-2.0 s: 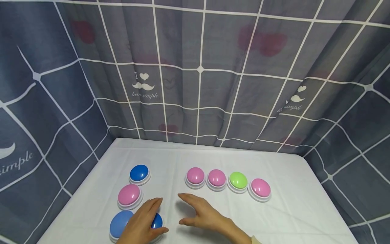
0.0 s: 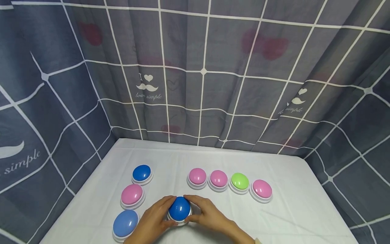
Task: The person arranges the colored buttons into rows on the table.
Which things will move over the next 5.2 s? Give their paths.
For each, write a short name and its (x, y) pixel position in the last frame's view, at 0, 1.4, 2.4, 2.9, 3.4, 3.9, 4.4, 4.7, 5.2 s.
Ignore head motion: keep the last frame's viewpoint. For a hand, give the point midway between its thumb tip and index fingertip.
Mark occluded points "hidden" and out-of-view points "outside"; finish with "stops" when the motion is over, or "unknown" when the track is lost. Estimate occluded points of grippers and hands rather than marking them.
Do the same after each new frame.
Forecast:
dark blue button: (180, 210) (197, 200) stops
light blue button: (126, 224) (126, 224) (126, 224) (126, 225) (126, 225) (125, 225) (138, 220) (150, 211) (184, 202)
left hand: (175, 214) (193, 202) (149, 216) unknown
right hand: (181, 210) (200, 201) (161, 212) (131, 238) (129, 233) (128, 230) (141, 223) (151, 215) (187, 206)

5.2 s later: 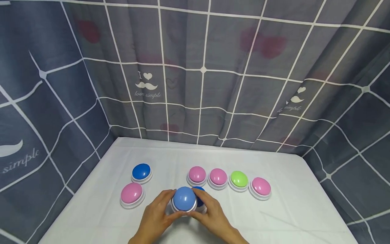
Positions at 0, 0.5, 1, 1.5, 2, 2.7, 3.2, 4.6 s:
light blue button: (184, 200) (214, 201) (223, 199) stops
left hand: (180, 204) (208, 206) (217, 203) (215, 205) (213, 204) (214, 203) (203, 195) (125, 203)
right hand: (188, 204) (217, 205) (228, 204) (225, 204) (224, 204) (224, 204) (214, 195) (139, 204)

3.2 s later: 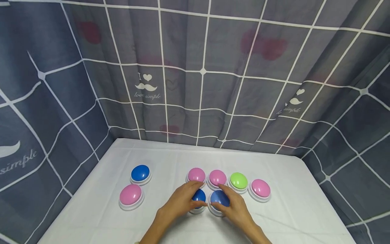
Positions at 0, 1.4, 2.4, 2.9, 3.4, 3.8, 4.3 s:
pink button: (131, 196) (131, 196) (140, 191) (170, 185) (204, 189) (229, 195) (249, 203)
left hand: (203, 196) (124, 205) (133, 197) (164, 192) (199, 195) (224, 200) (243, 209)
right hand: (214, 197) (138, 206) (143, 195) (173, 190) (208, 195) (233, 201) (252, 210)

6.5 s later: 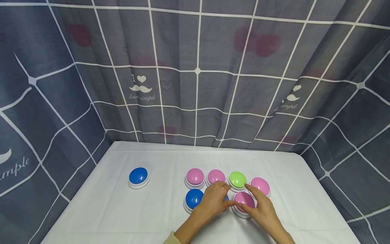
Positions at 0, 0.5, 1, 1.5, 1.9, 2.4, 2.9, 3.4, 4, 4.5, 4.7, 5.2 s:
dark blue button: (138, 177) (138, 177) (138, 177) (138, 177) (138, 177) (138, 177) (140, 178) (155, 171) (203, 179) (231, 187) (242, 191) (261, 202)
left hand: (233, 198) (197, 176) (144, 171) (125, 182) (130, 184) (132, 183) (131, 184) (146, 179) (197, 184) (224, 191) (235, 196) (254, 208)
right hand: (242, 197) (209, 180) (168, 172) (144, 182) (141, 184) (141, 181) (140, 181) (156, 174) (206, 182) (235, 192) (247, 196) (265, 208)

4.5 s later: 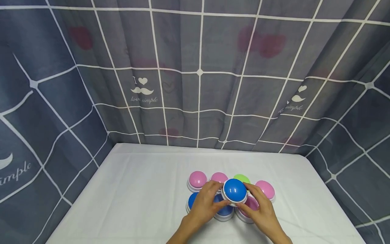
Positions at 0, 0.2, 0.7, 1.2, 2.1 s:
dark blue button: (235, 191) (246, 196) (266, 207) (276, 213) (275, 216)
left hand: (227, 196) (239, 200) (259, 212) (267, 219) (267, 221)
right hand: (239, 196) (251, 200) (270, 213) (282, 222) (280, 223)

